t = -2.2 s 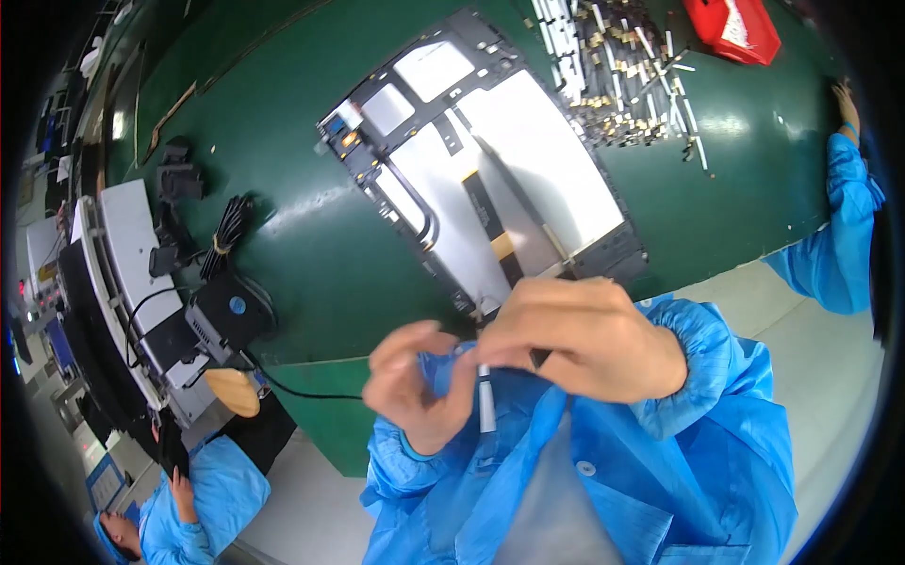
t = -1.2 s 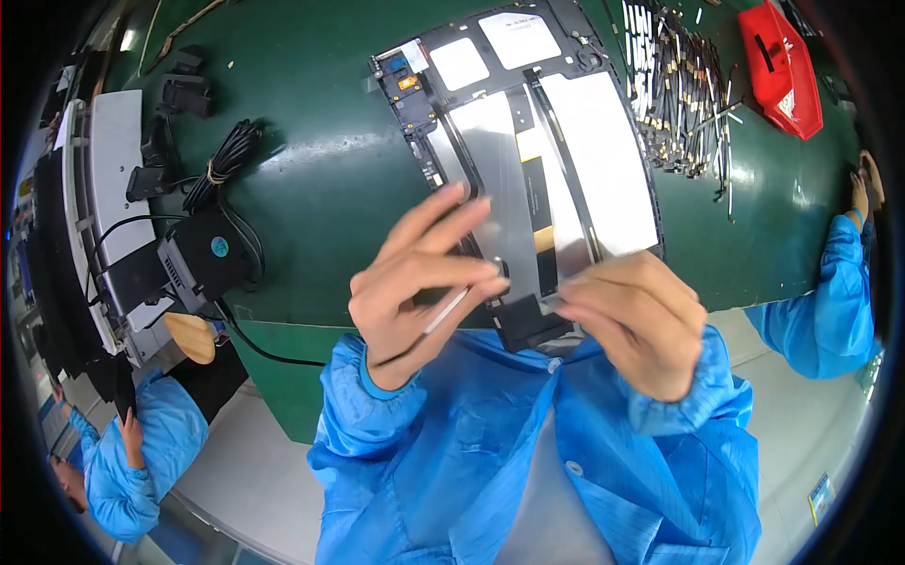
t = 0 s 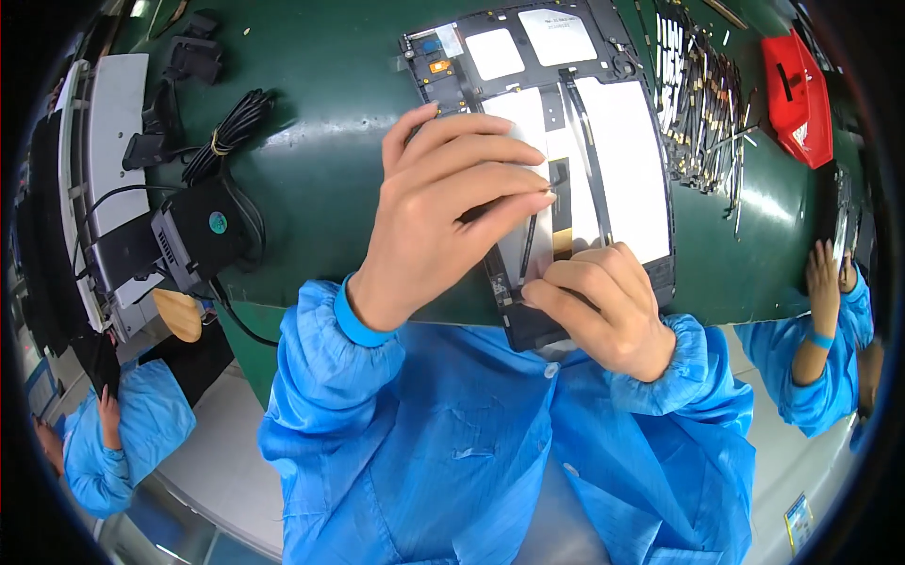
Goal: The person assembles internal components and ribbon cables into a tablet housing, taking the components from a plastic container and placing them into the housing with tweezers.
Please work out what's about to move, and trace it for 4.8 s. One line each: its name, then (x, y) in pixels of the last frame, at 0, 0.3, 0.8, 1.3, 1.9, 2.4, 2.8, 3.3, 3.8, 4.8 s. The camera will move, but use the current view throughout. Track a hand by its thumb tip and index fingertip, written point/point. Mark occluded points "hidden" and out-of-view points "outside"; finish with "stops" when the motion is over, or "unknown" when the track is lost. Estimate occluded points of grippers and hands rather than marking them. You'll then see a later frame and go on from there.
open black tablet housing: (552, 169) (552, 169) (552, 169) (552, 169) (552, 169) (552, 169) (552, 169) (553, 166) outside outside
open black tablet housing: hidden hidden hidden hidden hidden (826, 240) (826, 240) (826, 240) (826, 240) (785, 212)
thin black ribbon cable: (534, 219) (532, 209) (533, 207) (541, 185) (536, 176) (535, 172) (523, 192) (511, 179) hidden hidden
small flat black pry tool: hidden hidden hidden hidden hidden hidden hidden hidden (762, 324) (826, 273)
left hand: (524, 197)/(529, 191) (525, 193)/(526, 187) (526, 196)/(529, 188) (531, 196)/(531, 163) (545, 231)/(532, 153) (528, 193)/(516, 77) (486, 247)/(432, 160) (499, 299)/(455, 223) outside (795, 283)/(787, 221)
right hand: (557, 312)/(542, 286) (555, 308)/(543, 284) (556, 314)/(545, 287) (556, 316)/(545, 289) (551, 310)/(550, 291) (531, 369)/(541, 272) (538, 366)/(551, 261) (625, 297)/(672, 214) (738, 315)/(758, 268) (831, 256)/(822, 231)

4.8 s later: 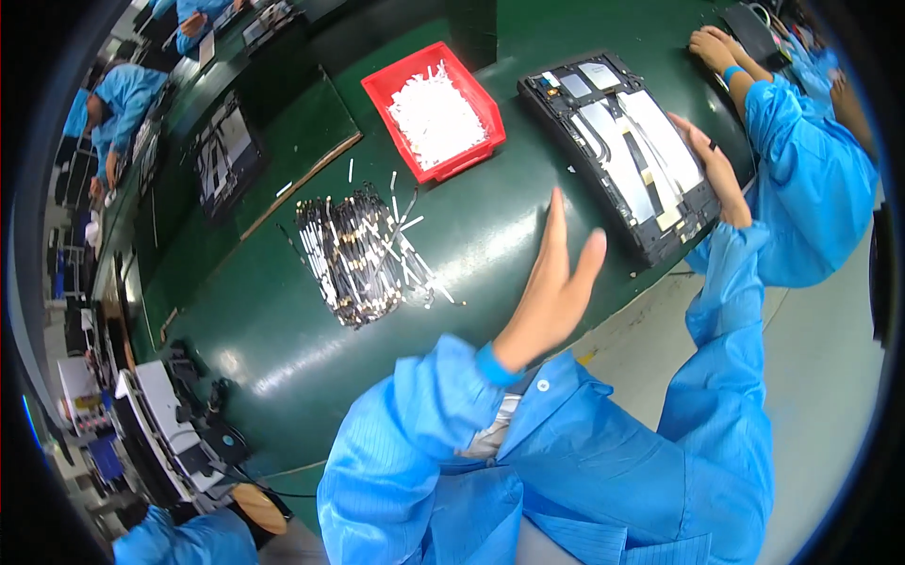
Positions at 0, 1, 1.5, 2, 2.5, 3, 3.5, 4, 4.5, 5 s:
open black tablet housing: (626, 153) (314, 384) (334, 372) (336, 374) (333, 387) stops
thin black ribbon cable: hidden hidden hidden (418, 253) (366, 381) (369, 429) (340, 394) (332, 392) (321, 393) (354, 475)
small flat black pry tool: (711, 145) (530, 209) (411, 258) (441, 262) (377, 394) (353, 461) (350, 444) (352, 450) (348, 454) (359, 468)
left hand: (600, 250)/(560, 198) (328, 469)/(287, 435) (336, 444)/(296, 415) (321, 448)/(292, 416) (356, 500)/(348, 462) (314, 491)/(340, 477) (354, 459)/(335, 452) (348, 459)/(339, 447) (352, 455)/(335, 449) (362, 482)/(354, 472)
right hand: (694, 128)/(669, 118) (354, 381)/(343, 338) (394, 258)/(424, 255) (411, 264)/(433, 258) (362, 400)/(367, 394) (356, 456)/(343, 452) (354, 447)/(343, 437) (361, 453)/(346, 445) (360, 454)/(342, 446) (355, 468)/(342, 453)

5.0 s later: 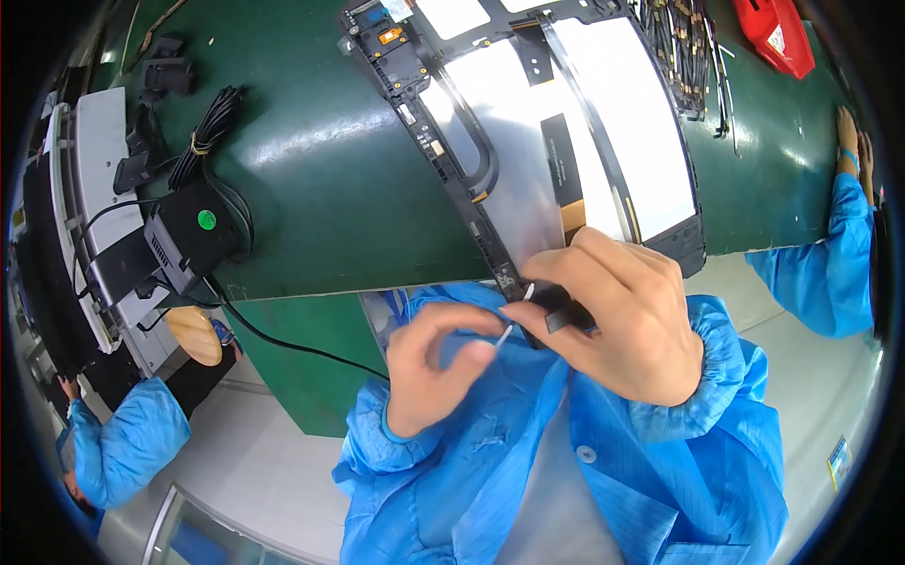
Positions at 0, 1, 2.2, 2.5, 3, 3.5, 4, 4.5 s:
thin black ribbon cable: (509, 328) (511, 395) (504, 210) (529, 187) (531, 191) (525, 183) (518, 166) (516, 160)
left hand: (494, 339)/(485, 319) (521, 320)/(525, 318) (510, 210)/(508, 201) (515, 176)/(516, 168) (519, 176)/(520, 169) (515, 179)/(512, 164) (534, 299)/(505, 207) (528, 163)/(492, 94)

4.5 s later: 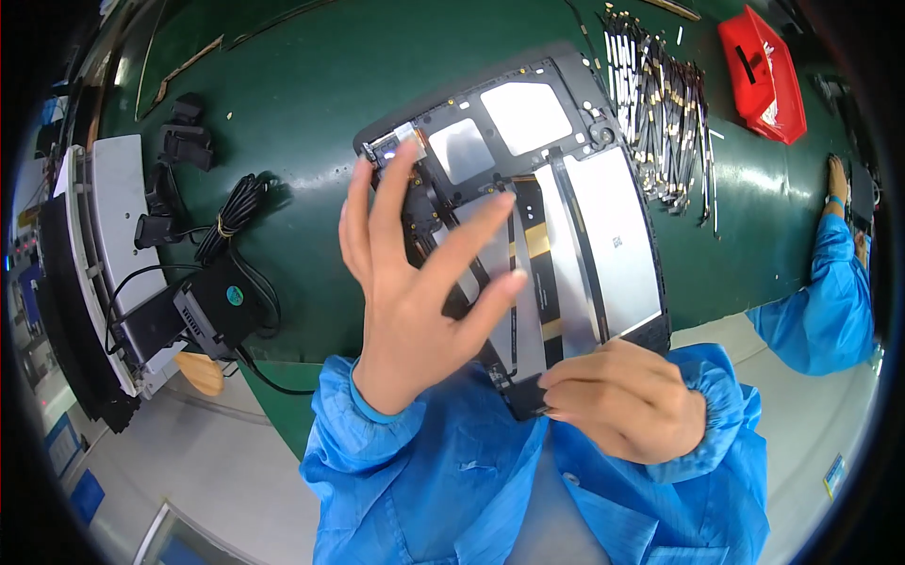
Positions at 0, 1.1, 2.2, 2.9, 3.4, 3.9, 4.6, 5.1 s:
open black tablet housing: (526, 233) (525, 237) outside outside hidden hidden hidden hidden
thin black ribbon cable: hidden hidden hidden hidden (690, 164) (686, 300) (575, 255) (562, 253)
small flat black pry tool: hidden hidden (752, 314) (716, 235) (710, 179) (664, 350) (565, 339) (539, 338)
left hand: (522, 280)/(495, 211) (511, 272)/(481, 198) outside (200, 20)/outside (405, 351)/(405, 313) (504, 394)/(485, 333) (462, 341)/(459, 314) (473, 334)/(461, 299)
right hand: (551, 409)/(553, 380) (522, 427)/(522, 362) (714, 314)/(727, 251) (701, 219)/(709, 217) (691, 165)/(693, 167) (598, 348)/(596, 329) (536, 334)/(535, 319) (531, 346)/(535, 332)

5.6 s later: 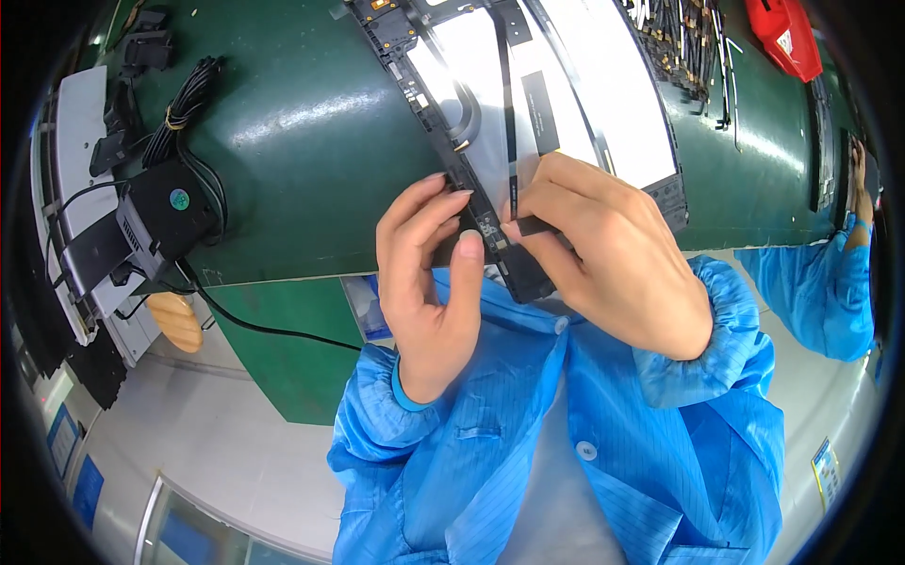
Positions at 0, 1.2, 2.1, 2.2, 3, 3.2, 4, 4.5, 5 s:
thin black ribbon cable: (509, 120) (495, 287) hidden hidden (452, 195) (447, 185) (515, 144) (514, 153) (514, 143)
small flat black pry tool: (534, 226) (598, 297) hidden hidden hidden hidden hidden hidden hidden
left hand: (468, 236)/(455, 192) (487, 296)/(473, 270) (465, 218)/(457, 218) (467, 210)/(458, 208) (490, 183)/(484, 172) (490, 183)/(484, 171) (498, 144)/(503, 135) (498, 150)/(501, 136) (499, 142)/(500, 131)
right hand: (536, 233)/(532, 218) (519, 297)/(513, 259) (783, 70)/(782, 40) (763, 88)/(759, 47) (559, 256)/(537, 219) (560, 260)/(536, 220) (558, 267)/(537, 232) (556, 269)/(536, 235) (552, 262)/(535, 229)

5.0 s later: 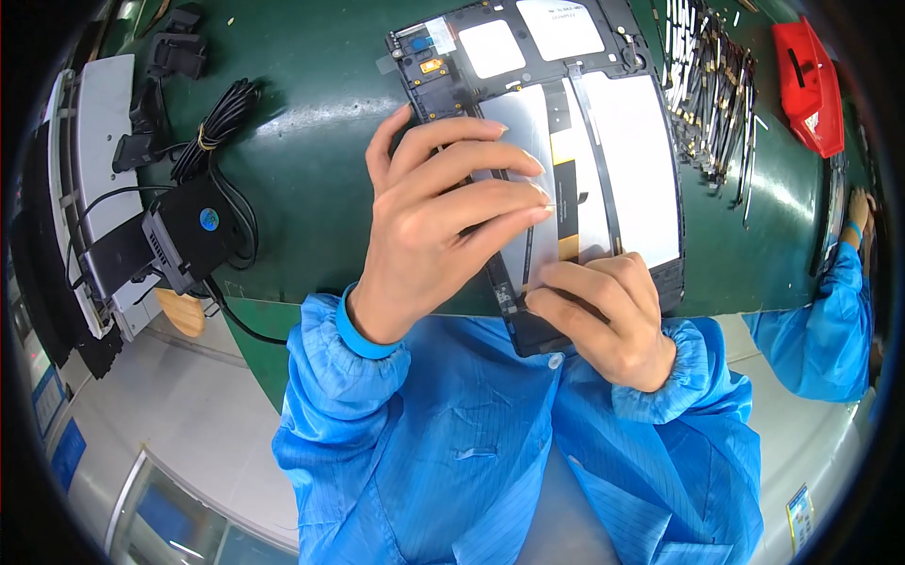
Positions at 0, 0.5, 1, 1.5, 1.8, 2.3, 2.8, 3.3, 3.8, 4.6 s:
open black tablet housing: (554, 167) (554, 167) (554, 167) (554, 167) (554, 167) (499, 151) hidden hidden hidden hidden
open black tablet housing: (830, 215) (830, 215) (830, 215) (830, 215) (830, 215) (830, 215) (830, 215) (830, 215) (811, 186) (822, 276)
thin black ribbon cable: (537, 215) (537, 188) (533, 191) (529, 182) (520, 203) hidden hidden hidden hidden hidden
small flat black pry tool: hidden hidden hidden hidden hidden (718, 323) (741, 301) hidden hidden (815, 356)
left hand: (524, 211)/(527, 204) (511, 260)/(514, 187) (537, 248)/(517, 166) (522, 212)/(525, 128) (468, 256)/(387, 160) (357, 349)/(349, 244) unknown
right hand: (555, 321)/(544, 293) (553, 320)/(547, 301) (571, 334)/(569, 301) (526, 372)/(533, 276) (572, 336)/(613, 234) (676, 346)/(693, 225) (742, 264)/(749, 263) (826, 296)/(823, 275) (832, 255)/(831, 247) (824, 329)/(810, 308)

